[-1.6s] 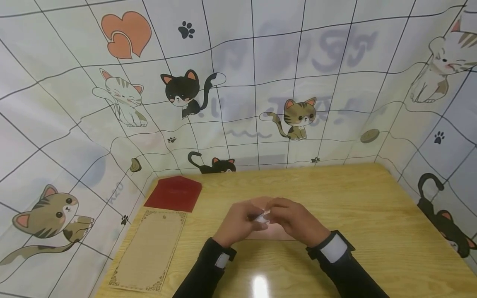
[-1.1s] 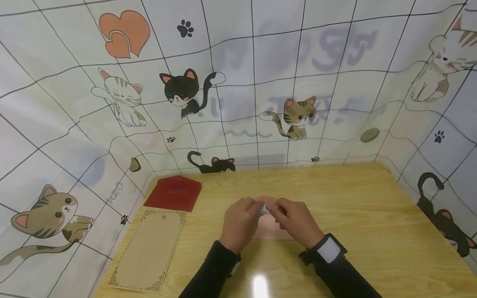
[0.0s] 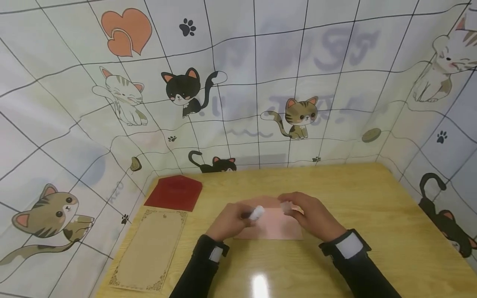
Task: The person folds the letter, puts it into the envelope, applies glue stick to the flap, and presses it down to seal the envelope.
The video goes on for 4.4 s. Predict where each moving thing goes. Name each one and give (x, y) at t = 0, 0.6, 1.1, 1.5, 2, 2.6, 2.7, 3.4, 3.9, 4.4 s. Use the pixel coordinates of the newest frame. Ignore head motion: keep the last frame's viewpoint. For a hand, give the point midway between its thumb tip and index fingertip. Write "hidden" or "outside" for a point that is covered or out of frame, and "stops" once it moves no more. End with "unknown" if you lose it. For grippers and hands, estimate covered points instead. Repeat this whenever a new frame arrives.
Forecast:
white glue stick: (255, 214) (255, 213) (254, 210) (259, 205) (261, 205) (265, 211) (265, 211) (263, 208) stops
clear glue stick cap: (286, 207) (304, 211) (317, 214) (328, 217) stops
left hand: (261, 219) (262, 214) (262, 212) (265, 208) stops
right hand: (285, 207) (326, 213) (307, 206) (267, 220) (270, 213) (272, 219) (272, 219) (266, 218) (271, 215) (267, 215)

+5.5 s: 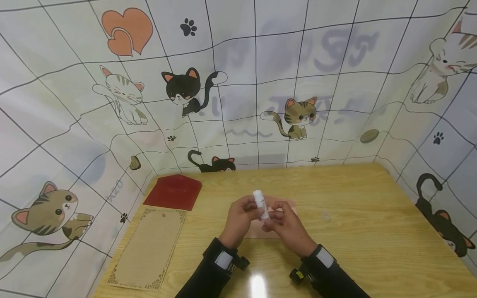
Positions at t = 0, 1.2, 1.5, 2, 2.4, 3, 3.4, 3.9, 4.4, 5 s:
white glue stick: (262, 206) (273, 202) (281, 193) (266, 199) (257, 203) (273, 203) (265, 203) (256, 203) (268, 203) (269, 205)
left hand: (266, 205) (275, 210) (255, 218) (252, 230) stops
right hand: (271, 215) (277, 202) (283, 192) (267, 200) (257, 205) (274, 206) (267, 206) (258, 206) (269, 209) (270, 209)

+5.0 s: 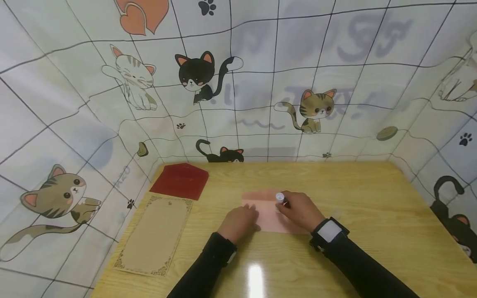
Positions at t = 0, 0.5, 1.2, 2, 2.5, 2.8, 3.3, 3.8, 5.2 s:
white glue stick: (279, 200) (267, 198) (280, 198) (267, 197) (275, 198) (285, 200) (297, 198) (280, 204) (271, 209)
left hand: (259, 225) (260, 225) (260, 225) (259, 224) (260, 225) (261, 224) (261, 225) (279, 200) (278, 202)
right hand: (280, 204) (268, 202) (281, 201) (268, 199) (276, 201) (286, 203) (300, 197) (286, 208) (276, 216)

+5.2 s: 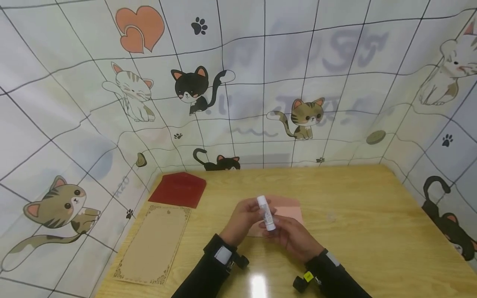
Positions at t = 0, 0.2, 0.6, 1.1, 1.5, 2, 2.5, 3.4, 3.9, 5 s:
white glue stick: (266, 213) (267, 214) (268, 215) (269, 212) (290, 208) (316, 214) (320, 215) stops
pink envelope: (280, 213) (280, 213) (280, 213) (280, 213) (280, 213) (280, 213) (280, 213) (271, 222) stops
left hand: (272, 206) (273, 208) (273, 208) (275, 210) (269, 203) (242, 192) (242, 196) (267, 214) (262, 217) (253, 220)
right hand: (270, 220) (272, 222) (270, 224) (269, 223) (292, 219) (323, 229) (326, 228) (277, 217) (282, 218) (297, 219)

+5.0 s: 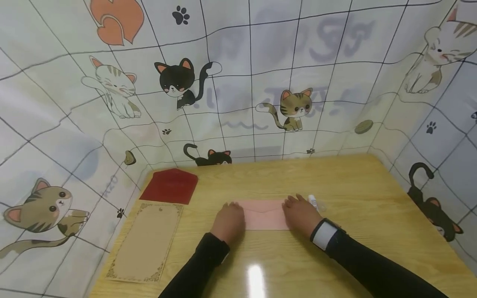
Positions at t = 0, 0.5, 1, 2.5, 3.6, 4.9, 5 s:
pink envelope: (264, 214) (265, 214) (263, 214) (262, 212) (269, 180) stops
left hand: (245, 214) (250, 216) (256, 214) (257, 236) (190, 203) (137, 234) (136, 231)
right hand: (288, 211) (287, 213) (275, 214) (284, 232) (271, 237) (270, 250) (270, 250)

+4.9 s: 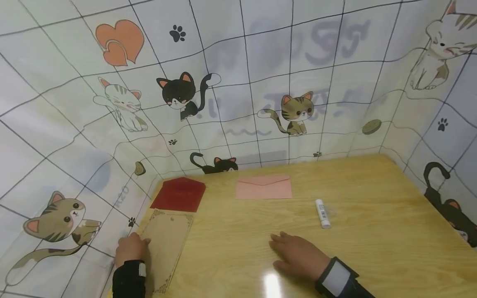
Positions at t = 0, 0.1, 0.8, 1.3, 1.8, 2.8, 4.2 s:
brown letter paper with ornate border: (158, 250) (159, 249) (235, 189) (266, 196) (268, 202) (273, 212) (263, 215)
left hand: (147, 240) (146, 238) (221, 189) (256, 190) (250, 197) (249, 192) (243, 193)
right hand: (276, 256) (275, 255) (273, 200) (281, 193) (291, 200) (298, 190) (293, 204)

